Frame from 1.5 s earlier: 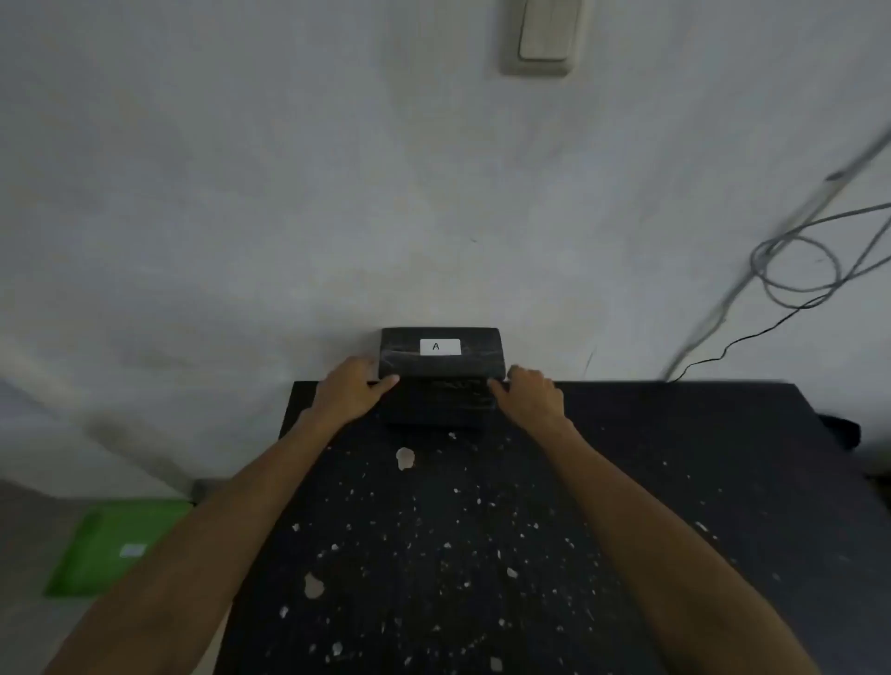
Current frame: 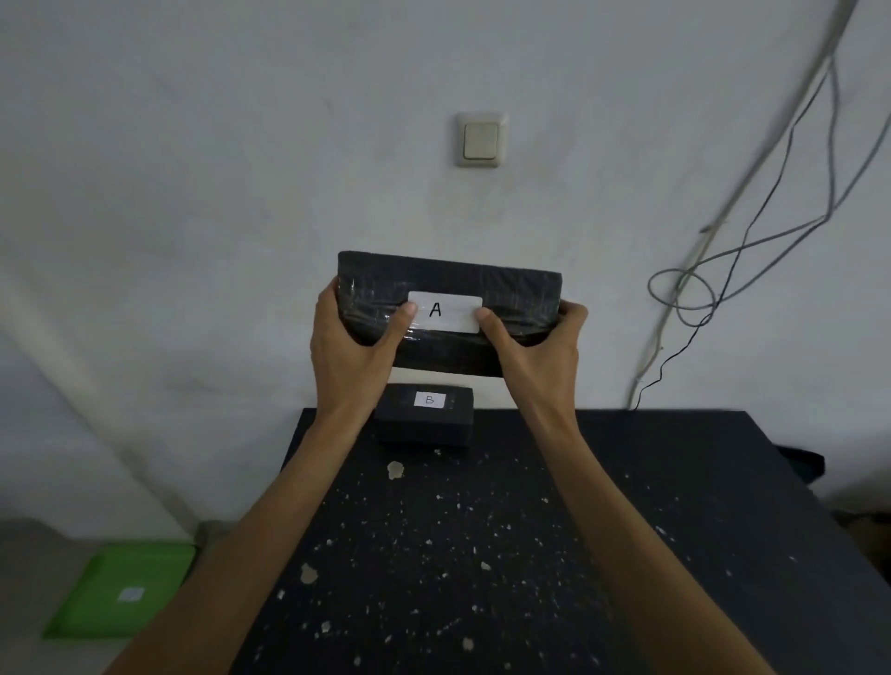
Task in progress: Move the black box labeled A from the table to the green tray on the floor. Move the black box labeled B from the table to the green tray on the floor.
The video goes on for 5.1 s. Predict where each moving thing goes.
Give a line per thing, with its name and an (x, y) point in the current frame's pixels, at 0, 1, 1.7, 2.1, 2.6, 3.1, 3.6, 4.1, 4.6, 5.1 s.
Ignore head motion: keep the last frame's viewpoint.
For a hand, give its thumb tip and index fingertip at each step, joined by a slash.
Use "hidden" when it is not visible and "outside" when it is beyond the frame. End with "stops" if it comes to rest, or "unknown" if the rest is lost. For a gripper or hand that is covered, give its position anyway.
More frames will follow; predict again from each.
black box labeled A: (448, 313) (144, 475) (89, 504) (186, 516) (238, 553) stops
left hand: (410, 305)/(355, 275) (90, 500)/(55, 444) (53, 504)/(52, 498) (161, 518)/(159, 512) (212, 557)/(215, 557) (218, 565)/(223, 558) (201, 547)/(196, 539) (136, 461)/(145, 450) (198, 446)/(213, 431) (292, 482)/(293, 477)
right hand: (482, 313)/(537, 303) (203, 450)/(277, 420) (117, 498)/(169, 497) (203, 512)/(237, 507) (255, 548)/(279, 539) (259, 560)/(279, 546) (244, 535)/(255, 533) (145, 453)/(165, 449) (231, 450)/(257, 440) (361, 489)/(376, 483)

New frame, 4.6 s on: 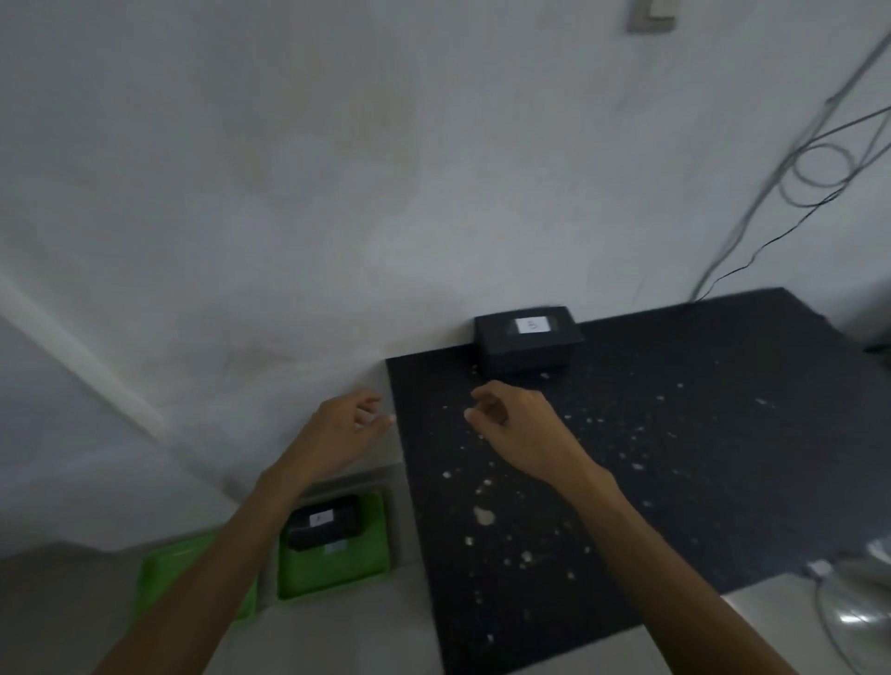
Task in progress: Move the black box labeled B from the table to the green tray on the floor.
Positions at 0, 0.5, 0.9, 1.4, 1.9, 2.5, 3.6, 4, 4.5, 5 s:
black box labeled B: (528, 338) (528, 338) (528, 338) (525, 333) (558, 270) (649, 99) (366, 350) (217, 517) (122, 601) (165, 573)
left hand: (392, 417)/(382, 399) (476, 432)/(460, 428) (505, 364)/(459, 372) (519, 312)/(474, 326) (561, 259)/(502, 265) (640, 74)/(534, 52) (282, 361)/(235, 371) (103, 552)/(85, 553) (26, 635)/(17, 630) (115, 588)/(98, 564)
right hand: (467, 412)/(471, 396) (578, 422)/(577, 414) (588, 392)/(593, 391) (562, 314)/(580, 314) (593, 255)/(602, 257) (698, 86)/(731, 71) (425, 322)/(435, 288) (264, 495)/(289, 463) (159, 585)/(195, 559) (189, 566)/(211, 543)

